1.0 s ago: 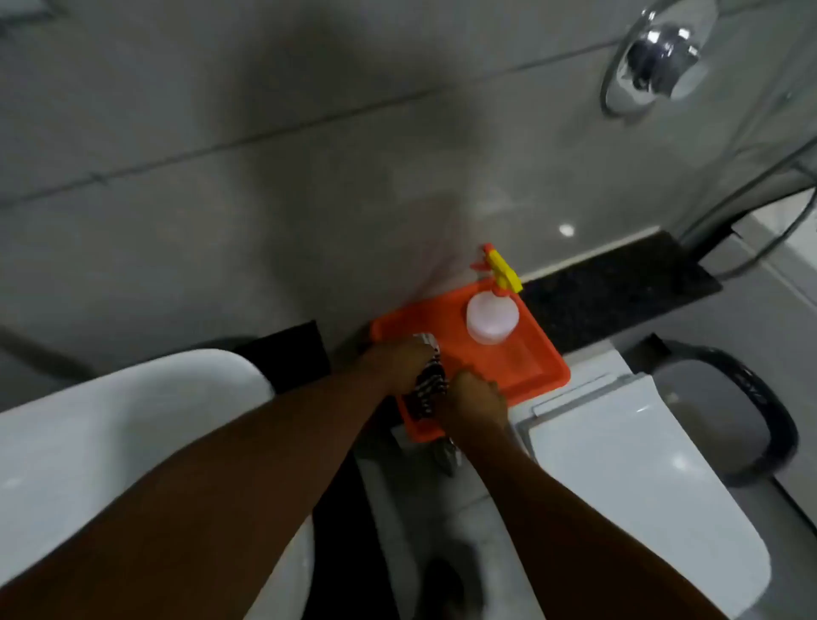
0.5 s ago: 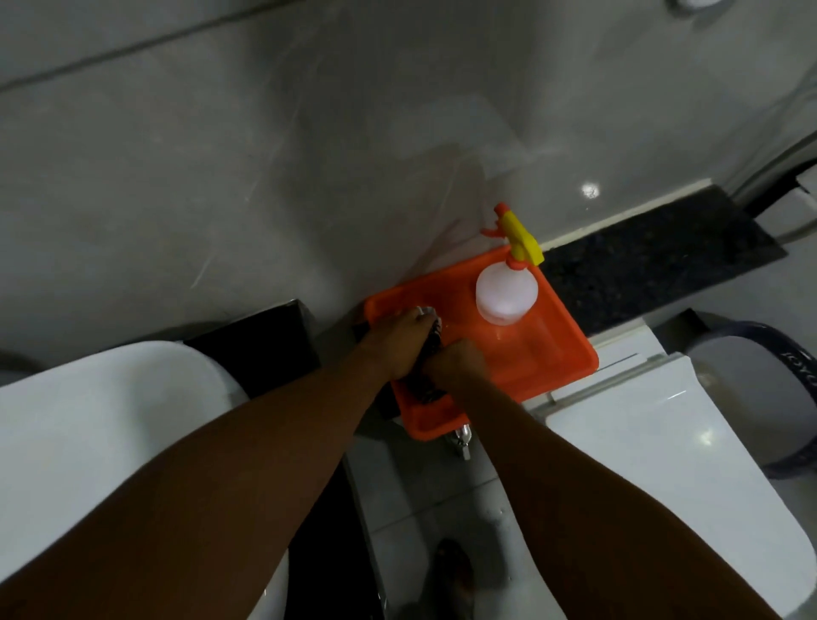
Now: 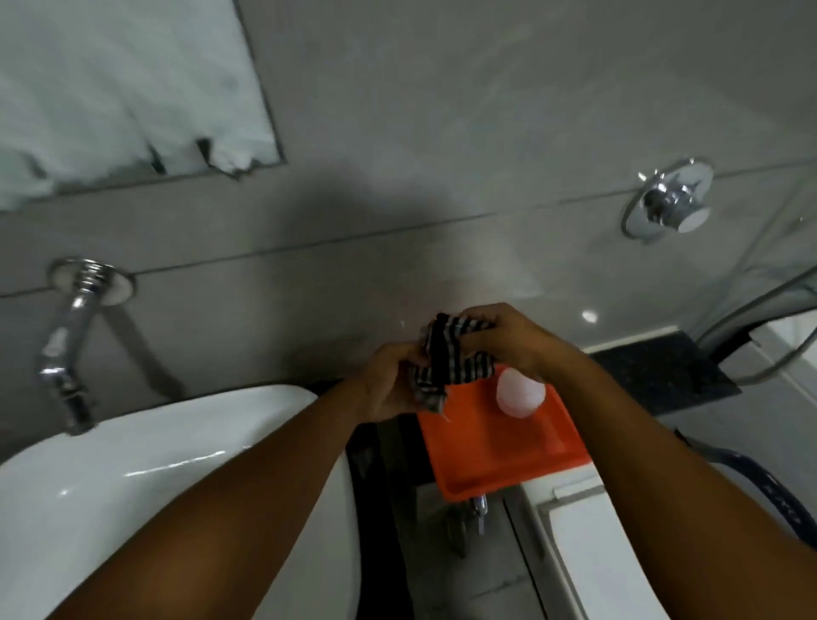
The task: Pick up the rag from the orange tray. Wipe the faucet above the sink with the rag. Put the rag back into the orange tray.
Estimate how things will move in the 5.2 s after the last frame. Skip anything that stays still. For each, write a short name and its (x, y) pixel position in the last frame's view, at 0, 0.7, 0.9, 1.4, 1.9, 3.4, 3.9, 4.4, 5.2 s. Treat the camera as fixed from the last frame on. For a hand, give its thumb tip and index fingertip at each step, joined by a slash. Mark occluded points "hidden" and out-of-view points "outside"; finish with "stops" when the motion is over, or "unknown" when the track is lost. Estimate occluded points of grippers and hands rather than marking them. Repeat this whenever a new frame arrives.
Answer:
black and white checkered rag: (449, 358) (41, 260) (38, 291) (84, 281) (80, 290) (67, 361) (72, 426) (108, 459) (458, 408)
left hand: (434, 364)/(454, 365) outside outside (77, 281)/(86, 300) (86, 284)/(110, 300) (69, 371)/(59, 344) (61, 456)/(100, 417) (98, 477)/(102, 436) (444, 392)/(451, 383)
right hand: (459, 348)/(450, 342) (83, 263)/(106, 224) (76, 284)/(88, 255) (148, 262)/(139, 218) (193, 279)/(171, 204) (188, 283)/(169, 203) (186, 284)/(168, 204) (55, 423)/(87, 391) (466, 425)/(468, 426)

